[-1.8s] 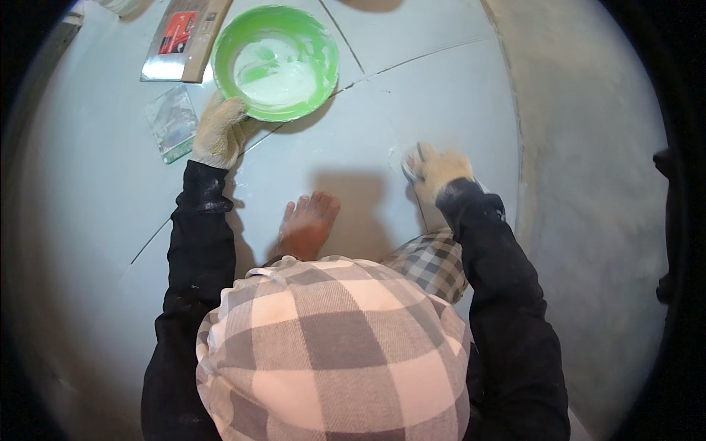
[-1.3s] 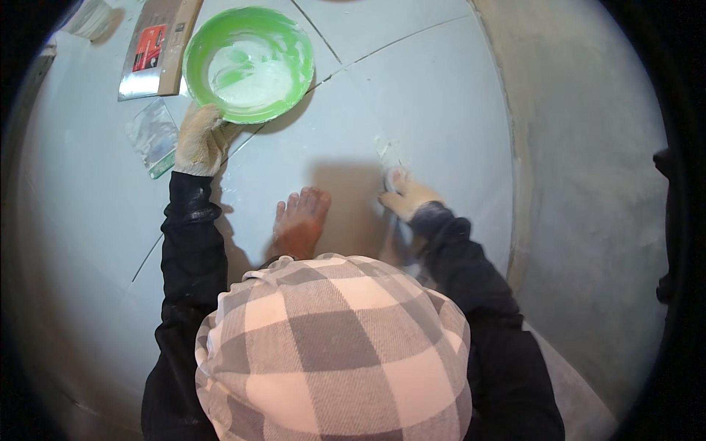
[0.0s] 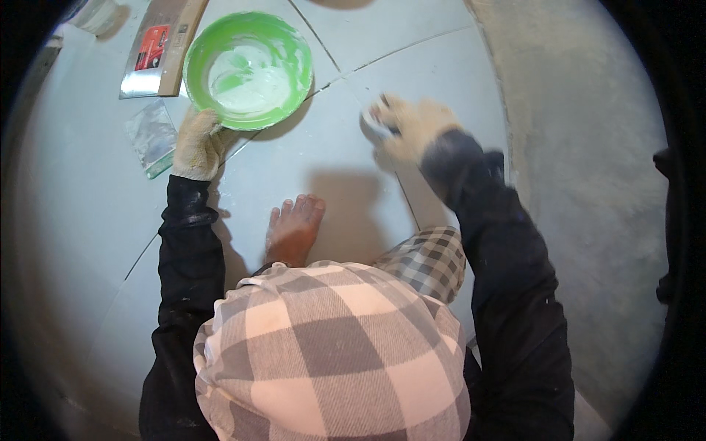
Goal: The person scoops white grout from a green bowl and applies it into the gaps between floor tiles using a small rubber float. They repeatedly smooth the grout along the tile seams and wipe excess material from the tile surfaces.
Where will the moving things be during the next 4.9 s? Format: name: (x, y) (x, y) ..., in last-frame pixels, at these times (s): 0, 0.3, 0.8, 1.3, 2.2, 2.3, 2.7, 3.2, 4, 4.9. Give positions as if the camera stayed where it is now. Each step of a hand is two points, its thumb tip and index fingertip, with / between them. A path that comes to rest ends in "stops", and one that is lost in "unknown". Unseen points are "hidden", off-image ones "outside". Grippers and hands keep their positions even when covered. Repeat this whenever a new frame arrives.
green plastic bowl: (248, 72) (248, 71) (223, 83) (242, 65) (381, 259) (375, 250) (210, 231) (328, 235) (346, 228) (410, 209)
blue rubber flip-flop: (406, 141) (382, 132) (448, 253) (447, 278) (423, 267) (413, 261) (431, 222) (388, 180) (443, 246) (443, 211)
left hand: (211, 110)/(218, 89) (209, 107)/(217, 90) (182, 126)/(198, 103) (208, 56)/(212, 47) (374, 297)/(346, 228) (357, 285)/(328, 213) (213, 280)/(180, 233) (331, 251)/(308, 235) (348, 244)/(309, 221) (410, 249)/(377, 207)
right hand: (388, 141)/(381, 111) (380, 132)/(369, 111) (432, 226)/(422, 215) (455, 252)/(427, 233) (412, 278)/(409, 265) (408, 279)/(395, 263) (422, 219)/(411, 185) (385, 190)/(374, 167) (428, 245)/(409, 221) (424, 220)/(417, 193)

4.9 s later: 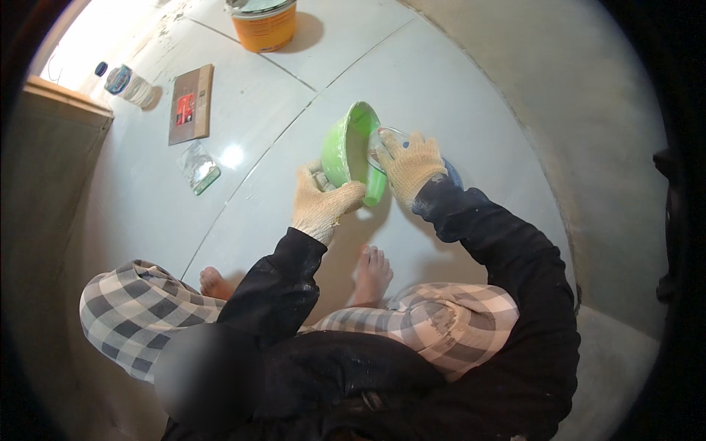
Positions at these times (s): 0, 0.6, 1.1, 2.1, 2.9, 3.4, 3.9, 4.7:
green plastic bowl: (353, 152) (302, 142) (306, 123) (309, 126) (314, 121) (320, 122) (318, 125) (325, 125)
blue rubber flip-flop: (414, 160) (442, 191) (441, 185) (446, 190) (465, 186) (440, 152) (466, 195) (450, 179)
left hand: (360, 184)/(332, 163) (309, 165)/(282, 162) (312, 137)/(289, 140) (314, 142)/(297, 139) (318, 138)/(300, 135) (320, 139)/(311, 133) stops
right hand: (397, 174)/(379, 151) (420, 160)/(418, 167) (421, 178)/(417, 165) (435, 184)/(433, 174) (438, 168)/(436, 160) (430, 145)/(425, 133) (444, 179)/(440, 164) (449, 181)/(442, 175)

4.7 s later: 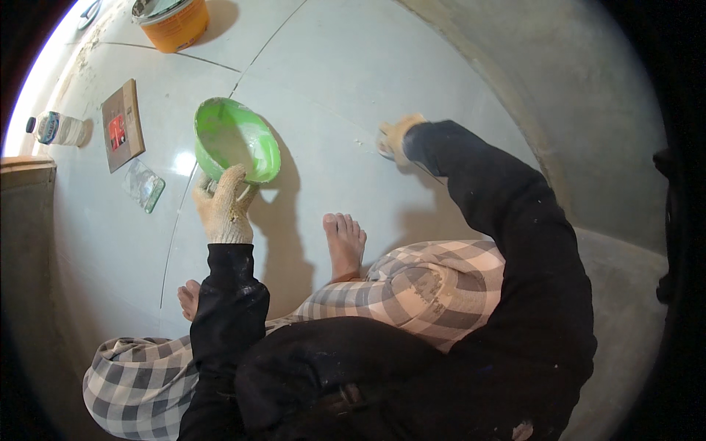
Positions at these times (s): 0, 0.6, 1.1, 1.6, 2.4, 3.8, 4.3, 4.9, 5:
green plastic bowl: (237, 140) (234, 142) (235, 149) (238, 153) (242, 154) (255, 169) (260, 174) (279, 176) (263, 176)
blue rubber flip-flop: (406, 154) (424, 163) (414, 166) (426, 169) (423, 164) (441, 179) (447, 197) (359, 181) (393, 172)
left hand: (234, 167)/(226, 157) (228, 170)/(225, 163) (231, 173)/(226, 167) (230, 179)/(228, 172) (236, 184)/(233, 174) (255, 197)/(233, 184) (265, 210)/(246, 191) (261, 208)/(258, 185) (257, 208)/(251, 184)
right hand: (406, 158)/(396, 152) (403, 164)/(399, 156) (423, 173)/(414, 167) (396, 151)/(393, 127) (419, 172)/(407, 166) (428, 187)/(414, 176) (424, 169)/(417, 177) (367, 196)/(333, 186) (383, 188)/(355, 177)

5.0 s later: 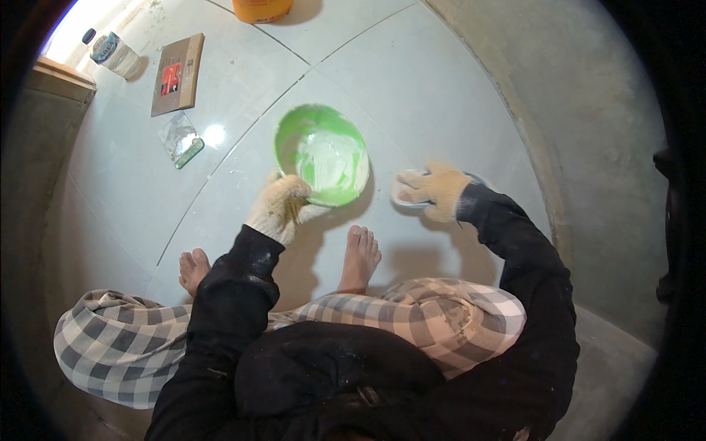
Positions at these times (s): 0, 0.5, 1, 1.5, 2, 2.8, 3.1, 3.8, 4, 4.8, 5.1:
green plastic bowl: (321, 155) (334, 141) (291, 131) (295, 166) (295, 168) (290, 169) (290, 169) (287, 172) (288, 170) (288, 173) (283, 174)
blue rubber flip-flop: (432, 191) (407, 195) (464, 226) (432, 251) (444, 206) (448, 227) (467, 246) (441, 259) (439, 256) (455, 238) (442, 269)
left hand: (308, 182)/(304, 161) (347, 193)/(311, 145) (303, 183)/(264, 146) (299, 204)/(277, 179) (296, 209)/(277, 187) (294, 210)/(280, 190) (295, 212)/(279, 190) (292, 215)/(276, 193) (291, 211)/(277, 189) (291, 219)/(277, 195) (289, 218)/(274, 197)
right hand: (420, 203)/(398, 185) (367, 160)/(371, 136) (443, 205)/(425, 192) (423, 224)/(430, 209) (438, 216)/(429, 195) (440, 222)/(434, 210) (446, 251)/(441, 234) (439, 231)/(442, 213) (434, 256)/(436, 243) (452, 236)/(447, 223) (440, 243)/(444, 234)

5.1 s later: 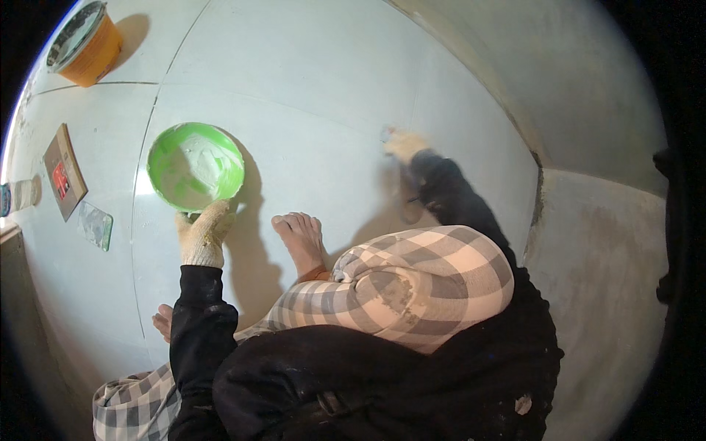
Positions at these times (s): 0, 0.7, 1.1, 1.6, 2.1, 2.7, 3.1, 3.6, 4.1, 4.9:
green plastic bowl: (195, 168) (195, 169) (201, 171) (210, 180) (224, 166) (234, 156) (236, 157) (235, 160) (230, 162) (238, 161)
blue rubber flip-flop: (403, 178) (430, 151) (405, 141) (375, 171) (308, 145) (319, 165) (363, 159) (439, 172) (433, 151) (429, 161)
left hand: (219, 204)/(201, 193) (219, 206)/(199, 191) (228, 212)/(208, 194) (150, 198)/(172, 176) (163, 163)/(192, 158) (234, 150)/(199, 142) (229, 162)/(194, 151) (176, 172)/(194, 160) (175, 183)/(186, 170) (177, 162)/(202, 148)
right hand: (388, 154)/(388, 144) (413, 163)/(394, 147) (405, 146)/(388, 132) (359, 141)/(330, 141) (303, 163)/(267, 171) (275, 158)/(264, 132) (319, 177)/(308, 167) (423, 149)/(420, 136) (420, 154)/(404, 137) (414, 139)/(393, 126)

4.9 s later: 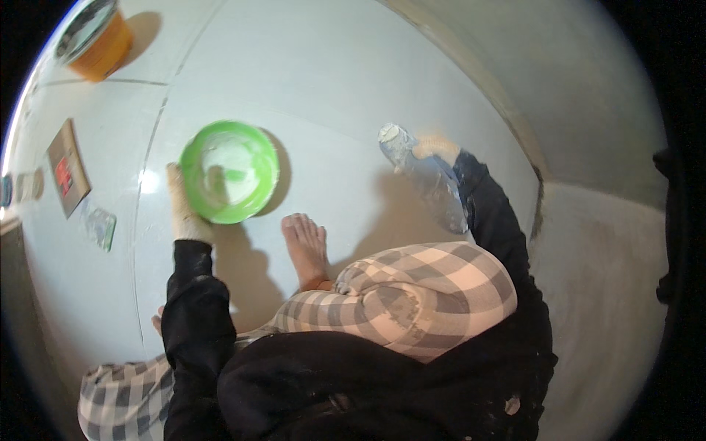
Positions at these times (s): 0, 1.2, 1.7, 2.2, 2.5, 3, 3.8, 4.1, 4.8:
green plastic bowl: (228, 172) (222, 174) (236, 175) (197, 163) (203, 135) (147, 109) (115, 40) (79, 112) (114, 159)
blue rubber flip-flop: (427, 180) (415, 204) (373, 210) (310, 82) hidden hidden (180, 8) outside (262, 17)
left hand: (166, 170)/(194, 156) (158, 176)/(194, 163) (204, 187)/(214, 176) (186, 184)/(190, 170) (198, 148)/(204, 146) (141, 123)/(147, 120) (138, 38)/(108, 67) (88, 119)/(70, 143) (105, 195)/(116, 182)
right hand: (413, 156)/(391, 141) (410, 180)/(410, 165) (365, 228)/(335, 195) (318, 117)/(268, 82) unknown

